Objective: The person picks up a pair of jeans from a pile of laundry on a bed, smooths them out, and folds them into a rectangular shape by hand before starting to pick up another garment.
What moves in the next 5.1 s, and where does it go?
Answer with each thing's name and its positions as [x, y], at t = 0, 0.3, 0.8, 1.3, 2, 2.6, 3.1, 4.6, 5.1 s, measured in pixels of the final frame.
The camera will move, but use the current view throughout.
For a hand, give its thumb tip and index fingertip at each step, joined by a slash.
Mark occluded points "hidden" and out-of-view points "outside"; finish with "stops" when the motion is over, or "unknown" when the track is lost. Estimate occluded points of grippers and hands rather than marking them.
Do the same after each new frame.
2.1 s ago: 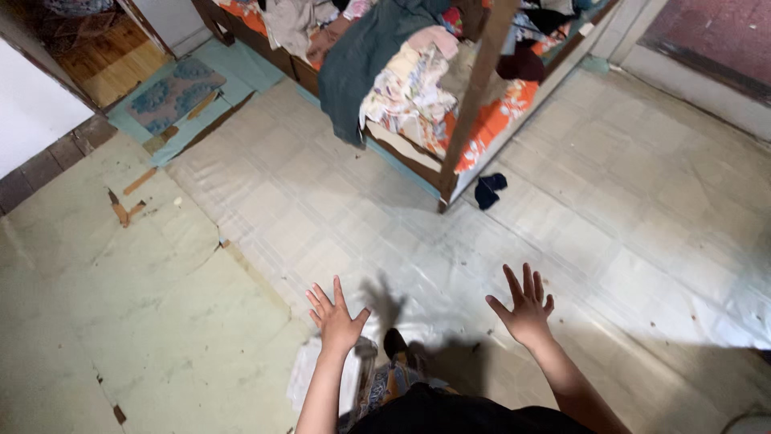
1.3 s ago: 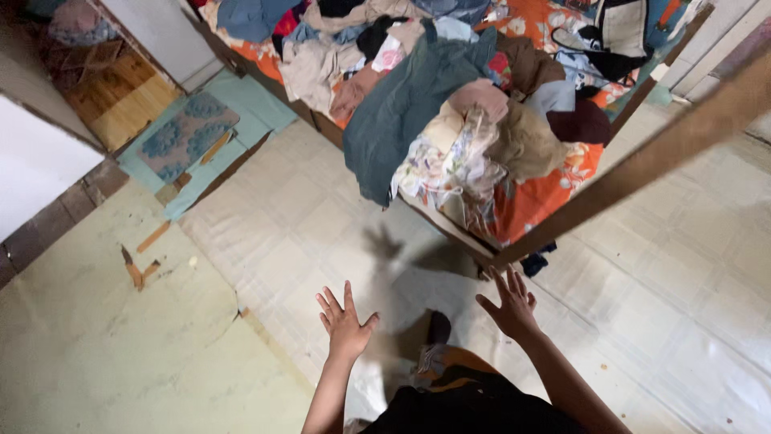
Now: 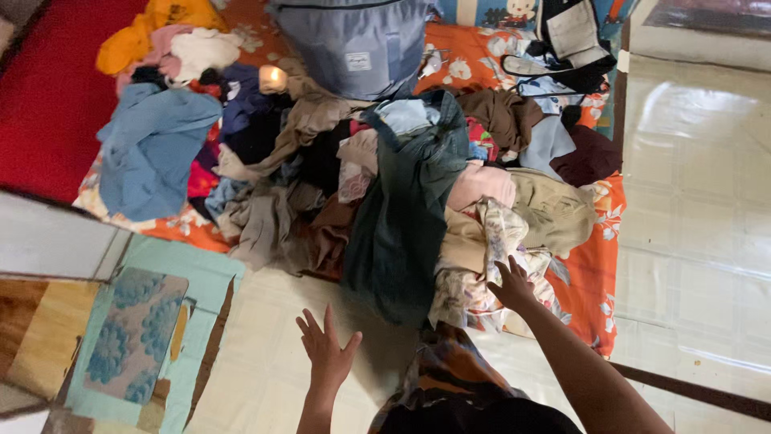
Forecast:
dark blue denim jeans: [405, 207] [405, 207] [405, 207] [405, 207] [405, 207] [405, 207] [405, 207] [421, 177] [410, 208]
cream floral-print garment: [492, 268] [492, 268] [500, 272] [481, 250] [523, 190] [485, 176] [612, 114] [502, 161] [502, 161]
left hand: [361, 334]/[328, 304] [359, 306]/[329, 275] [379, 263]/[355, 229] [422, 220]/[418, 180] [442, 186]/[451, 181] [463, 130]/[471, 135] [426, 158]/[427, 156] [422, 193]/[427, 182] [386, 176]/[383, 154]
right hand: [484, 285]/[494, 257] [482, 260]/[500, 245] [494, 248]/[491, 247] [506, 207]/[493, 202] [632, 94]/[622, 75] [498, 188]/[505, 171] [635, 108]/[658, 67] [428, 196]/[431, 151] [442, 193]/[438, 181]

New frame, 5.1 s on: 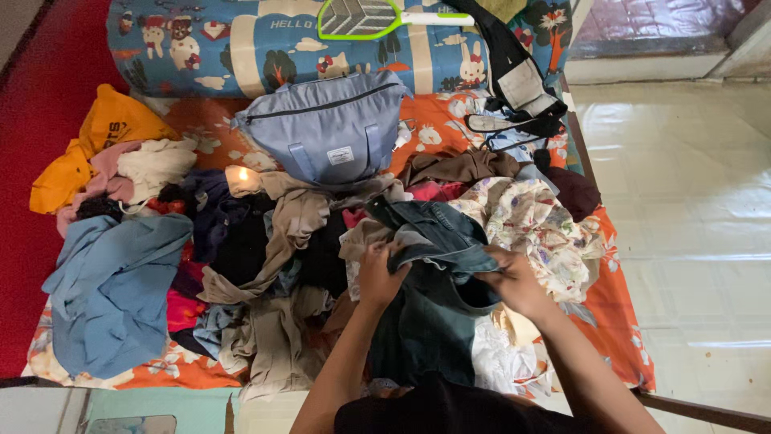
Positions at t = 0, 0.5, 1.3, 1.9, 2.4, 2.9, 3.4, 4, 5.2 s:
dark blue denim jeans: [431, 287] [449, 307] [412, 389] [429, 371] [455, 367] [451, 431] outside outside [456, 405]
left hand: [405, 265]/[396, 242] [425, 256]/[427, 251] [441, 300]/[449, 294] [434, 274]/[435, 232] [439, 272]/[440, 269] [466, 294]/[467, 294] [468, 300]/[473, 299] [459, 303]/[461, 306] [458, 308]/[447, 302]
right hand: [479, 277]/[472, 265] [546, 248]/[561, 211] [466, 322]/[466, 308] [495, 339]/[478, 323] [520, 308]/[515, 300] [508, 333]/[494, 315] [500, 346]/[491, 333] [478, 348]/[468, 313] [465, 321]/[459, 298]

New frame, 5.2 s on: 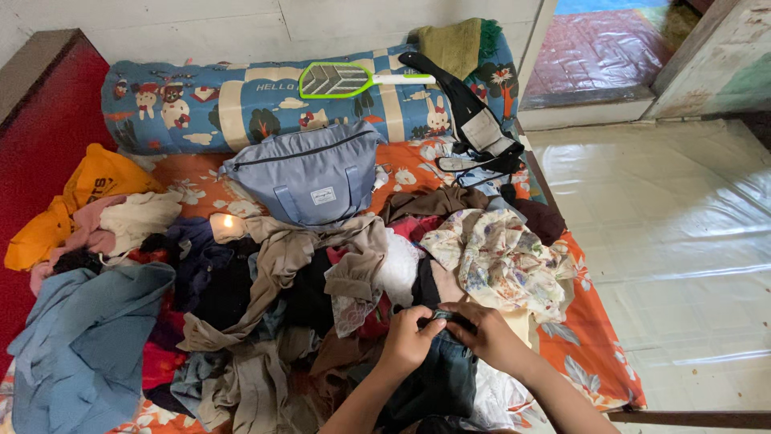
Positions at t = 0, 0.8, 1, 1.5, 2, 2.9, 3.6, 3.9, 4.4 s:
left hand: [443, 320]/[432, 316] [438, 321]/[435, 304] [427, 306]/[425, 295] [420, 303]/[420, 293] [432, 316]/[436, 307] [439, 315]/[439, 303] [440, 316]/[439, 312] [439, 316]/[437, 314] [437, 307]/[445, 309]
right hand: [450, 329]/[443, 308] [470, 319]/[460, 306] [464, 325]/[454, 310] [460, 324]/[445, 309] [453, 315]/[446, 306] [450, 308]/[449, 296] [456, 305]/[456, 297] [451, 310]/[449, 301] [447, 311]/[453, 300]

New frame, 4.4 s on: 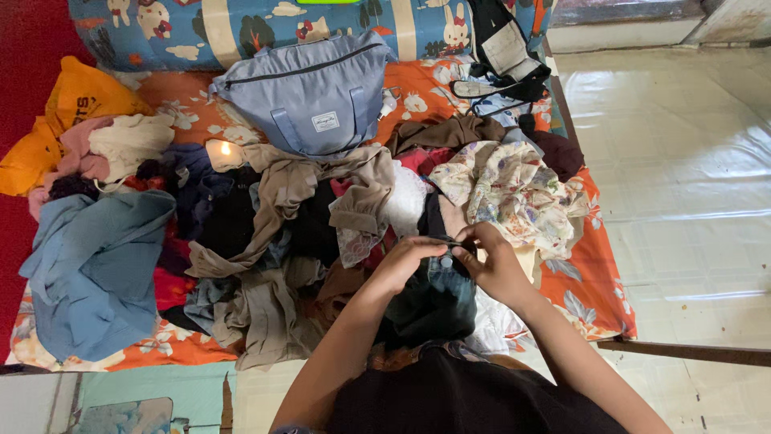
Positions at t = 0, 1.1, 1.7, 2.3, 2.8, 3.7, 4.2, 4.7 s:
dark blue denim jeans: [434, 299] [436, 305] [436, 309] [437, 315] [433, 305] [441, 275] [475, 284] [478, 315]
left hand: [443, 248]/[450, 250] [442, 255]/[424, 217] [445, 268]/[433, 227] [448, 294]/[454, 239] [410, 291]/[401, 275] [397, 251]/[380, 242] [397, 246]/[402, 236] [407, 283]/[400, 269]
right hand: [455, 254]/[461, 244] [448, 273]/[463, 265] [452, 286]/[463, 274] [454, 292]/[459, 270] [473, 296]/[464, 276] [525, 283]/[511, 276] [580, 258]/[569, 246] [577, 311]/[590, 293]

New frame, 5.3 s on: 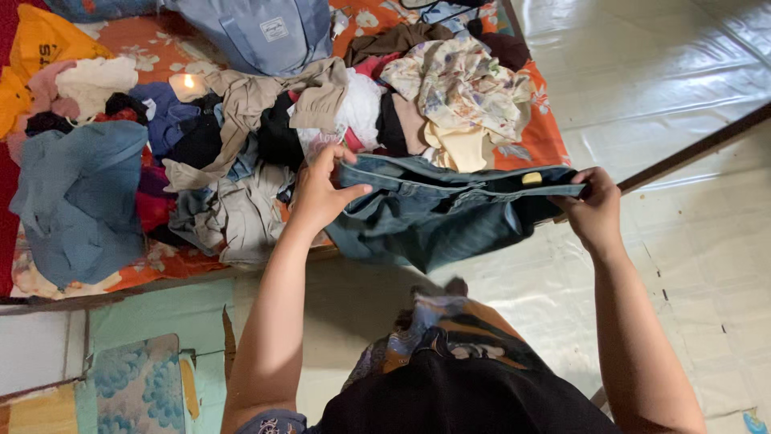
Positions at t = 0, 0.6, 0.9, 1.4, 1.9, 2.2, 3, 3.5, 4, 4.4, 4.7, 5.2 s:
dark blue denim jeans: [440, 215] [542, 264] [610, 286] [694, 327] [713, 351] [699, 353] [708, 339] [734, 357] [740, 382] [725, 318] [751, 322] [770, 320]
left hand: [366, 190]/[347, 168] [478, 204]/[457, 189] [555, 205]/[528, 193] [627, 243]/[610, 210] [669, 248]/[692, 213] [657, 255]/[666, 235] [654, 241]/[634, 223] [650, 260]/[639, 207] [685, 246]/[646, 217] [728, 196]/[676, 198] outside/[724, 288] outside
right hand: [547, 192]/[563, 183] [667, 265]/[677, 267] [743, 311]/[765, 330] outside outside outside outside outside outside outside outside outside

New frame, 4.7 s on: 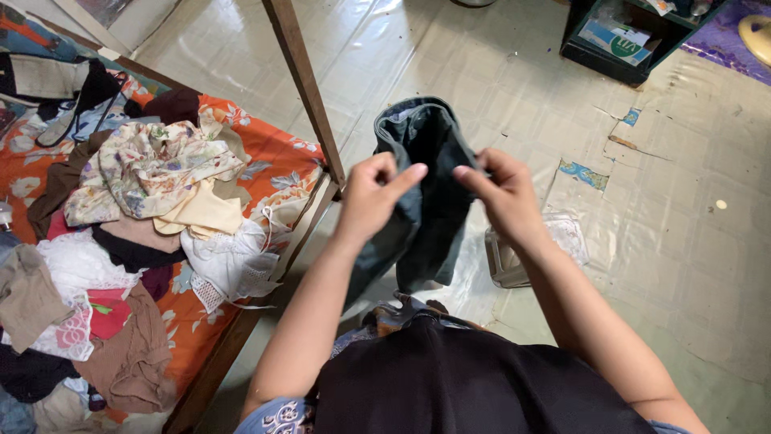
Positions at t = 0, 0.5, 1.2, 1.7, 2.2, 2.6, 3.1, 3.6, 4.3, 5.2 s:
dark blue denim jeans: [419, 193] [416, 186] [454, 205] [481, 196] [481, 172] [514, 169] [500, 187] [515, 179] [374, 140] [206, 186]
left hand: [419, 169]/[387, 190] [448, 180]/[454, 179] [358, 218]/[369, 225] [369, 204]/[379, 212] [358, 211]/[349, 193] [363, 194]/[346, 177] [387, 267]/[381, 240] [485, 247]/[483, 210] [381, 126]/[369, 116] [7, 205]/[3, 176]
right hand: [461, 173]/[476, 183] [447, 191]/[470, 158] [527, 166]/[550, 117] [603, 154]/[601, 103] [614, 125]/[620, 112] [696, 109]/[675, 94] [647, 121]/[624, 90] [618, 108]/[601, 77] [418, 244]/[424, 187] [378, 225]/[376, 214]

